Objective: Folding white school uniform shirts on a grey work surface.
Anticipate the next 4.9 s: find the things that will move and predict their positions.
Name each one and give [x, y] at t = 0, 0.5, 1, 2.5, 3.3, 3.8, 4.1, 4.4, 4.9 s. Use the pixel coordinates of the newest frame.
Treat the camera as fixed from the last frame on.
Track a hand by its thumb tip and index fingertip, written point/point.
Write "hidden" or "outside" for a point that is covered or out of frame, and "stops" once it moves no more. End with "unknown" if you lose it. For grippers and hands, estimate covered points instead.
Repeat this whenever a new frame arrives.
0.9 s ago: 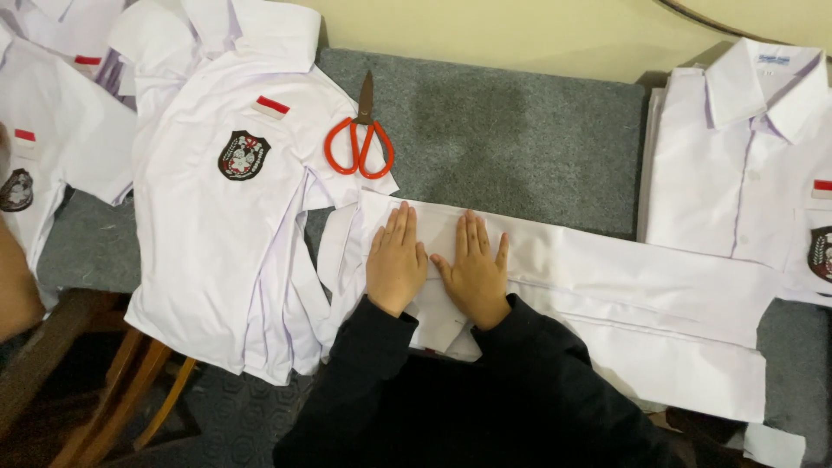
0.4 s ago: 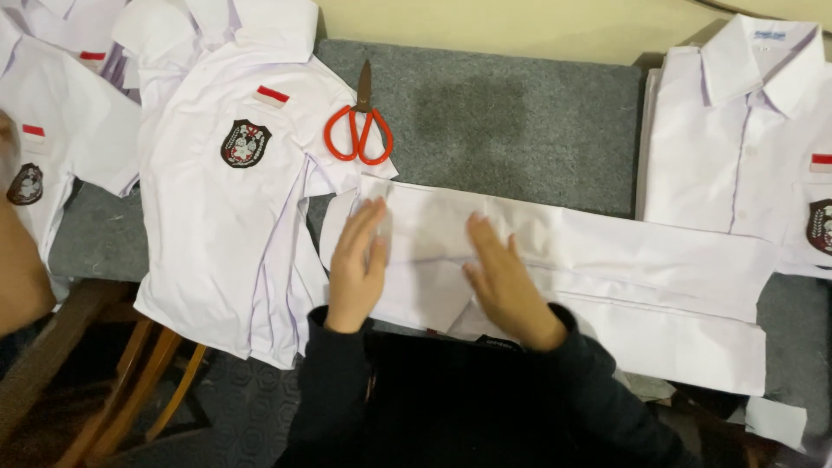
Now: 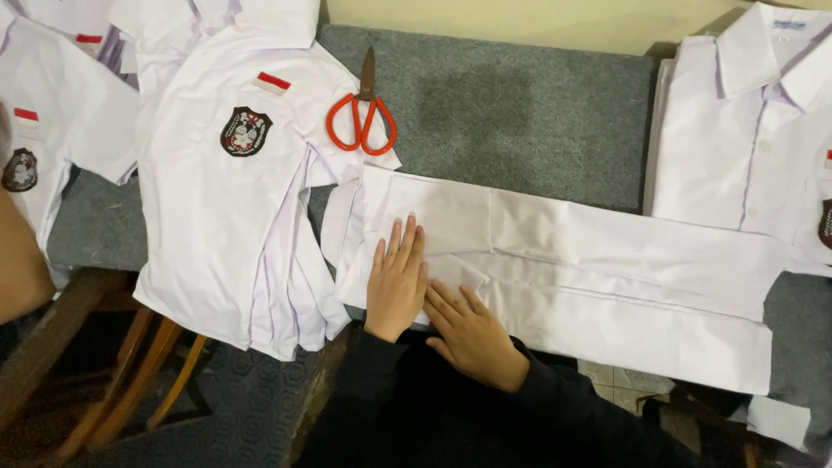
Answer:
left hand: [424, 264]/[422, 227] [423, 263]/[421, 226] [424, 263]/[421, 227] [425, 266]/[422, 229] [448, 263]/[461, 246] [432, 254]/[443, 243] [490, 233]/[489, 208] [484, 234]/[477, 196] [485, 236]/[477, 197]
right hand: [426, 341]/[419, 296] [461, 340]/[451, 306] [477, 286]/[474, 270] [427, 335]/[457, 276] [531, 275]/[530, 254] [536, 282]/[529, 262] [526, 250]/[543, 208] [525, 248]/[547, 210] [584, 265]/[604, 224]

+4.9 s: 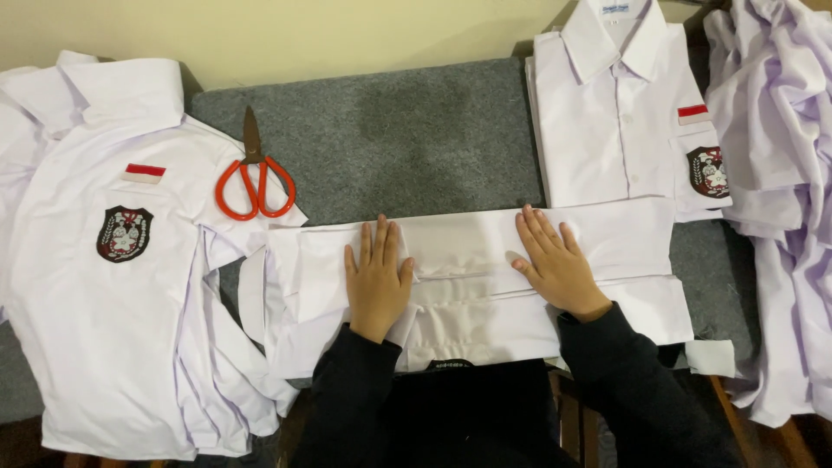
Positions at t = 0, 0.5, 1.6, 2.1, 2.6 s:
partly folded white uniform shirt: [471, 289] [469, 291] [478, 291] [488, 290] [480, 297]
left hand: [411, 261]/[394, 226] [411, 262]/[394, 227] [293, 310]/[279, 275] [275, 357]/[275, 361] [269, 343]/[270, 341]
right hand: [510, 263]/[518, 219] [587, 232]/[634, 194] [625, 262]/[634, 259] [694, 286]/[703, 289] unknown

